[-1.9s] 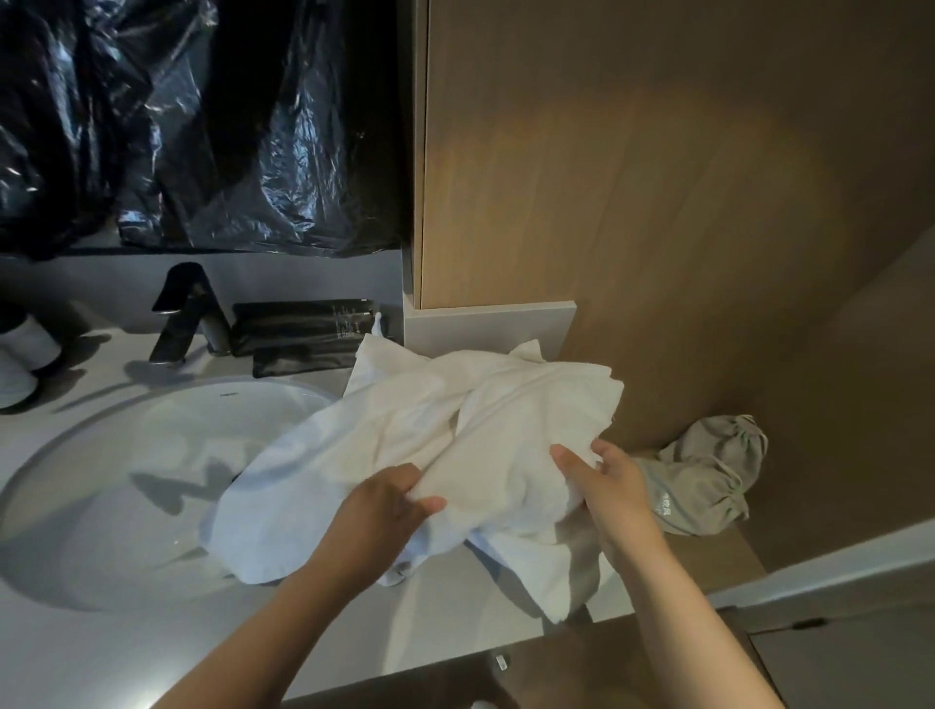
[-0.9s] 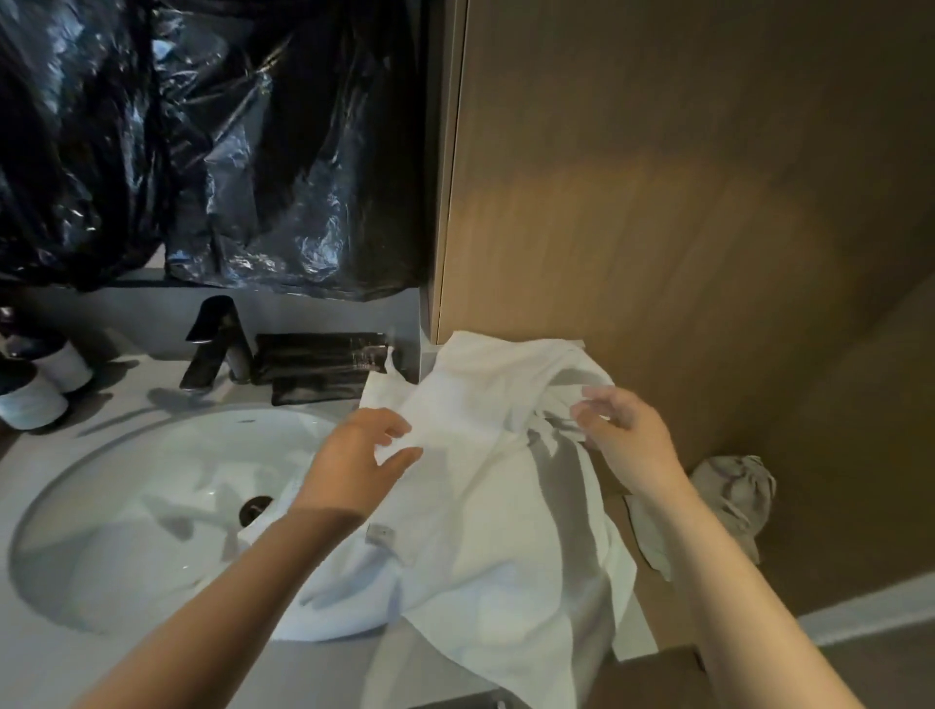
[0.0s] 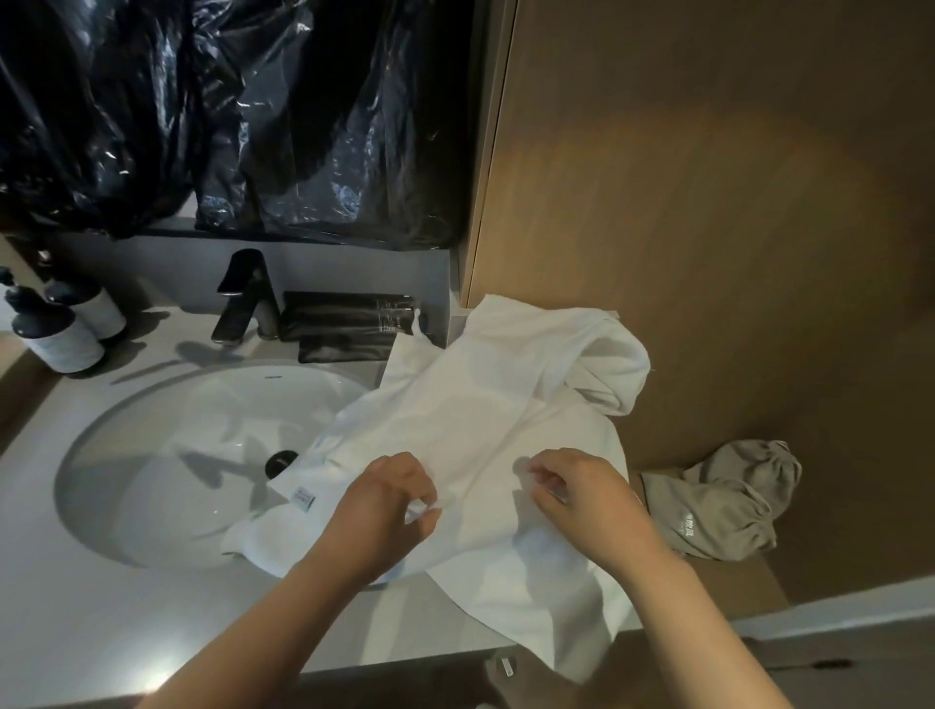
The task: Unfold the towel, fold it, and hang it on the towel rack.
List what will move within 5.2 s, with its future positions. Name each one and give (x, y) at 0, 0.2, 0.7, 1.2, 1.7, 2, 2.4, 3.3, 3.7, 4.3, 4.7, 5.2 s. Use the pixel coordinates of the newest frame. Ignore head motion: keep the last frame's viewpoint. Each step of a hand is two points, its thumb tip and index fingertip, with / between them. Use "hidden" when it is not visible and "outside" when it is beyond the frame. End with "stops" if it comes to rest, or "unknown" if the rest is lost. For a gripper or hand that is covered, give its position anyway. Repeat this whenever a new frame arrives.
white hand towel: (489, 417) (487, 416) (471, 437) (446, 420) (535, 253) (597, 33) (552, 139) (708, 43) (666, 67) (553, 120) (593, 156) (670, 115)
left hand: (435, 510)/(429, 509) (422, 487)/(414, 486) (420, 412)/(420, 409) (395, 231)/(408, 250) outside outside outside outside outside outside outside outside
right hand: (536, 483)/(525, 471) (519, 472)/(509, 450) (470, 412)/(467, 418) (507, 351)/(516, 369) outside/(692, 6) outside outside outside outside outside/(714, 32) outside outside

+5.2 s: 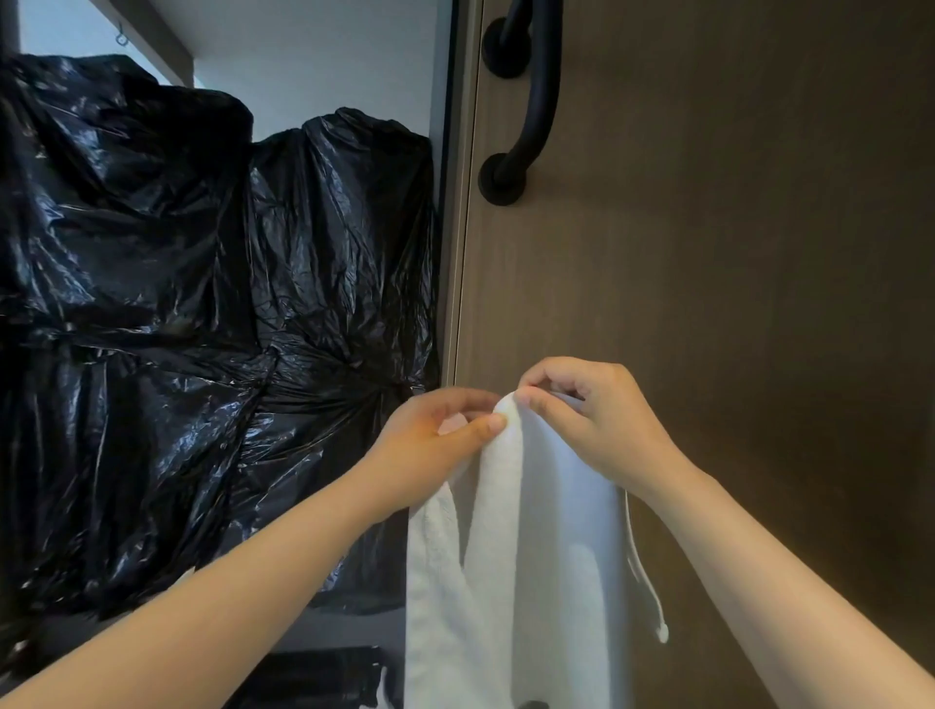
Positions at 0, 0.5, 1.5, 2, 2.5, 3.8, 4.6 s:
white hand towel: (519, 570) (485, 569) (460, 560) (472, 533) (490, 611) outside outside
left hand: (500, 416)/(507, 404) (451, 376)/(447, 389) (378, 368)/(375, 378) (366, 370)/(363, 380) (409, 401)/(406, 411) outside outside
right hand: (520, 390)/(516, 404) (554, 436)/(560, 460) (619, 450)/(615, 453) (663, 402)/(649, 411) (607, 411)/(594, 422) outside/(493, 707) outside

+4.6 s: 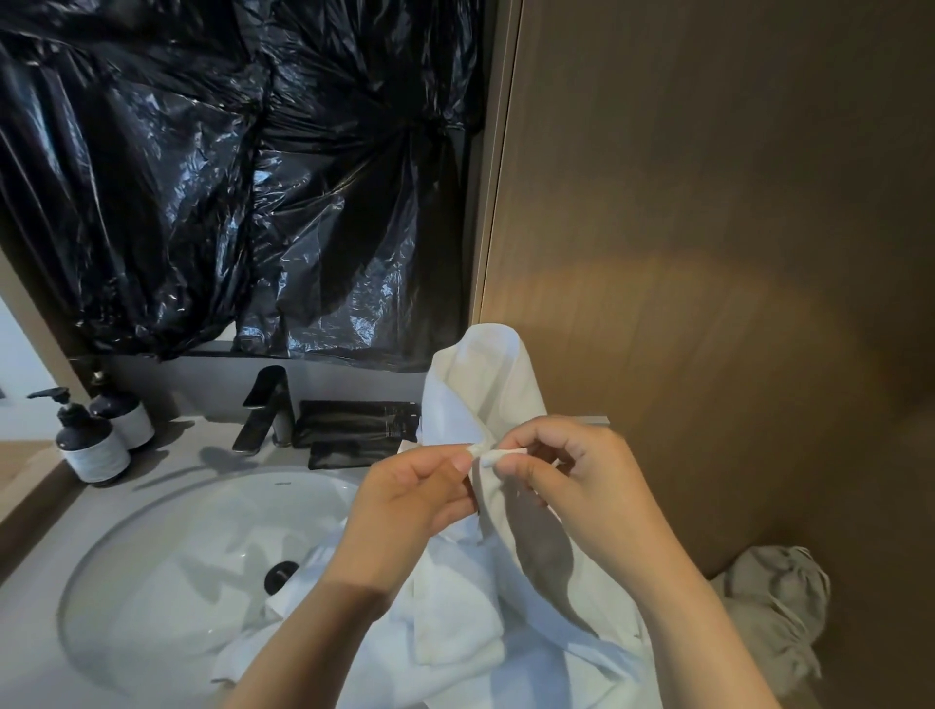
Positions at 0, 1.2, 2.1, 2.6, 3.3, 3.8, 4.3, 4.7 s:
white hand towel: (497, 541) (491, 526) (445, 404) (510, 253) (510, 312) (499, 388) (515, 385) (523, 384)
left hand: (463, 453)/(497, 450) (398, 389)/(424, 387) (317, 212)/(333, 213) (288, 30)/(310, 48) (359, 20)/(388, 35) (525, 197)/(546, 198) (514, 239)/(513, 220) (528, 249)/(519, 241)
right hand: (496, 455)/(495, 463) (515, 451)/(524, 473) (633, 379)/(651, 399) (790, 85)/(768, 81) (752, 121)/(752, 125) (578, 238)/(565, 218) (572, 227)/(559, 260) (569, 186)/(564, 220)

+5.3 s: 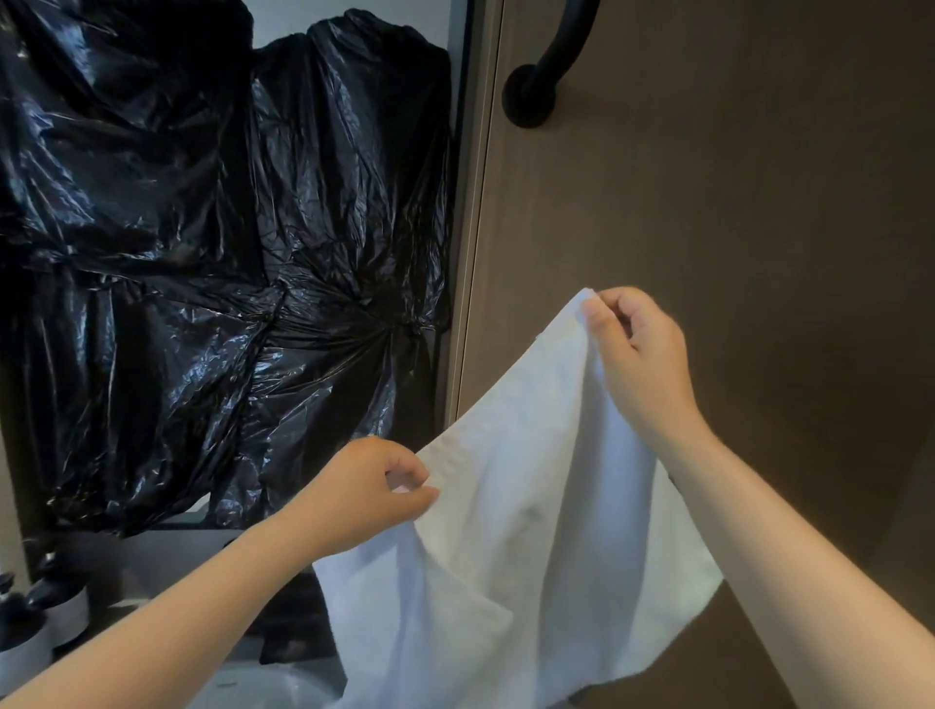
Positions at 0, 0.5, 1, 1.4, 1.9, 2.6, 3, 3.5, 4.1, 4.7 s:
white hand towel: (526, 541) (549, 514) (513, 498) (506, 505) (483, 529) (482, 626) (475, 624) (499, 626) (510, 564) (540, 471)
left hand: (441, 486)/(430, 508) (404, 451)/(405, 458) (375, 345)/(325, 382) (379, 324)/(369, 350) (440, 339)/(422, 359) (512, 491)/(493, 490) (460, 528)/(462, 536) (483, 551)/(474, 548) (433, 543)/(407, 578) (375, 352)/(369, 366)
right hand: (591, 302)/(587, 327) (655, 278)/(646, 297) (700, 314)/(688, 329) (706, 341)/(690, 359) (671, 389)/(690, 397) (528, 500)/(522, 523) (516, 493)/(510, 513) (517, 475)/(519, 504) (601, 370)/(599, 403) (702, 300)/(692, 332)

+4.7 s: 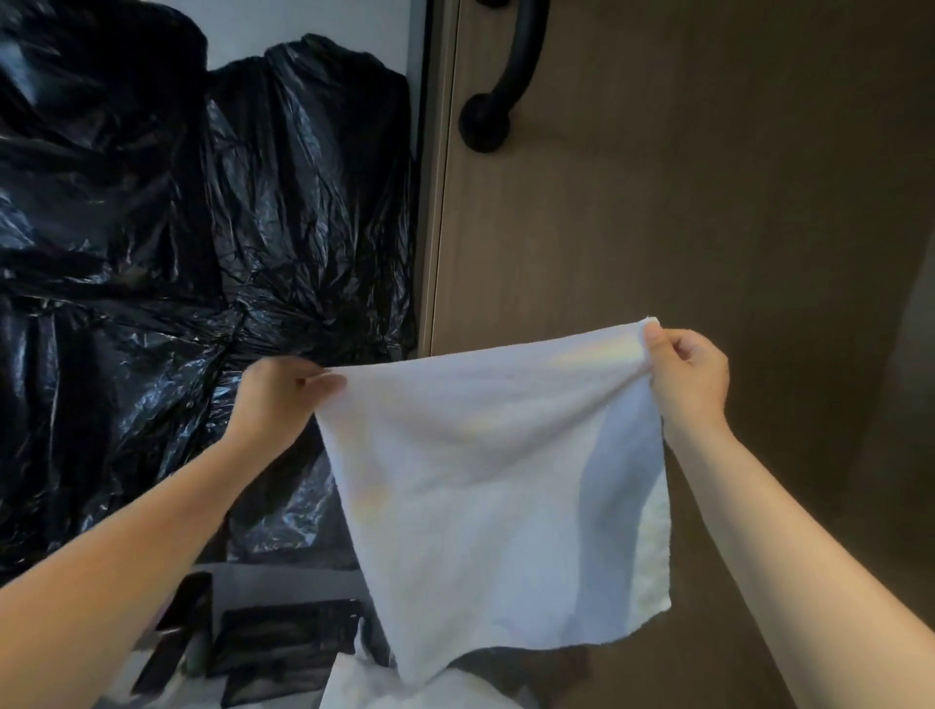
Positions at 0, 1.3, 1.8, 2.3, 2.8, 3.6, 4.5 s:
white hand towel: (504, 490) (481, 579) (492, 568) (499, 610) (459, 682) outside (409, 670)
left hand: (338, 375)/(331, 390) (346, 407)/(338, 425) (336, 392)/(327, 412) (414, 459)/(421, 468) (433, 543)/(450, 541) (400, 577)/(421, 558) (366, 540)/(372, 503)
right hand: (652, 318)/(644, 348) (648, 434)/(646, 452) (657, 411)/(651, 445) (582, 452)/(579, 491) (476, 543)/(481, 559) (433, 563)/(449, 553) (487, 560)/(499, 561)

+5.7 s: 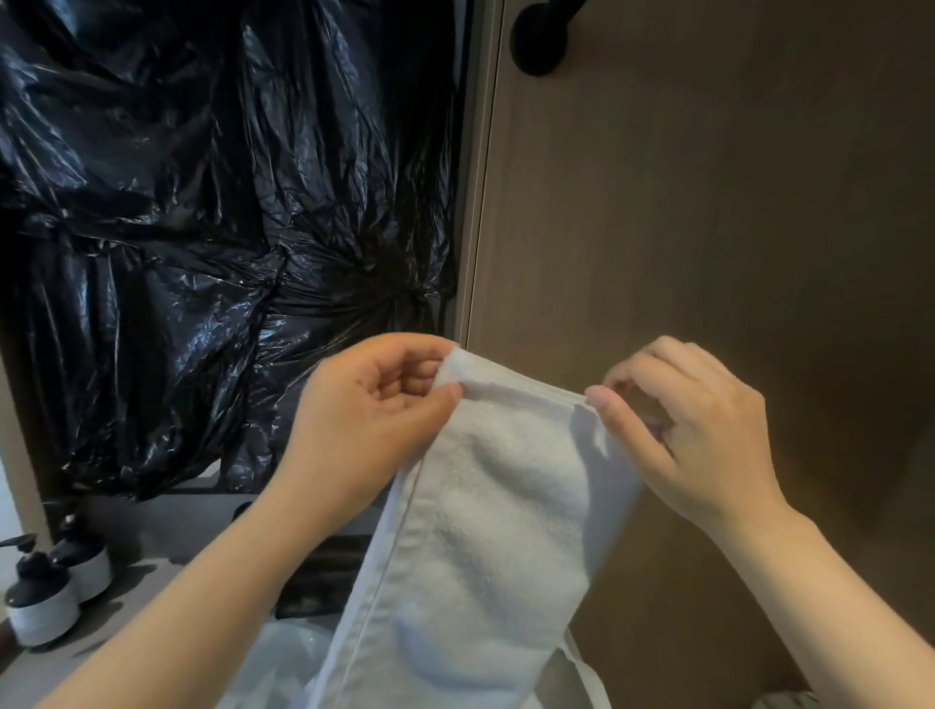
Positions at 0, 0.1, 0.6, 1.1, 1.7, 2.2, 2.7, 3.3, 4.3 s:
white hand towel: (482, 534) (476, 543) (472, 579) (489, 589) outside outside outside outside outside
left hand: (459, 393)/(460, 350) (484, 405)/(489, 362) (470, 423)/(471, 385) (412, 557)/(382, 585) (445, 655)/(425, 675) (527, 673)/(512, 674) (435, 696)/(428, 661) outside outside
right hand: (600, 379)/(603, 390) (580, 385)/(575, 364) (502, 403)/(508, 427) (549, 387)/(547, 414) (631, 625)/(629, 670) outside outside/(654, 684) (438, 679)/(436, 657) (415, 671)/(428, 687)

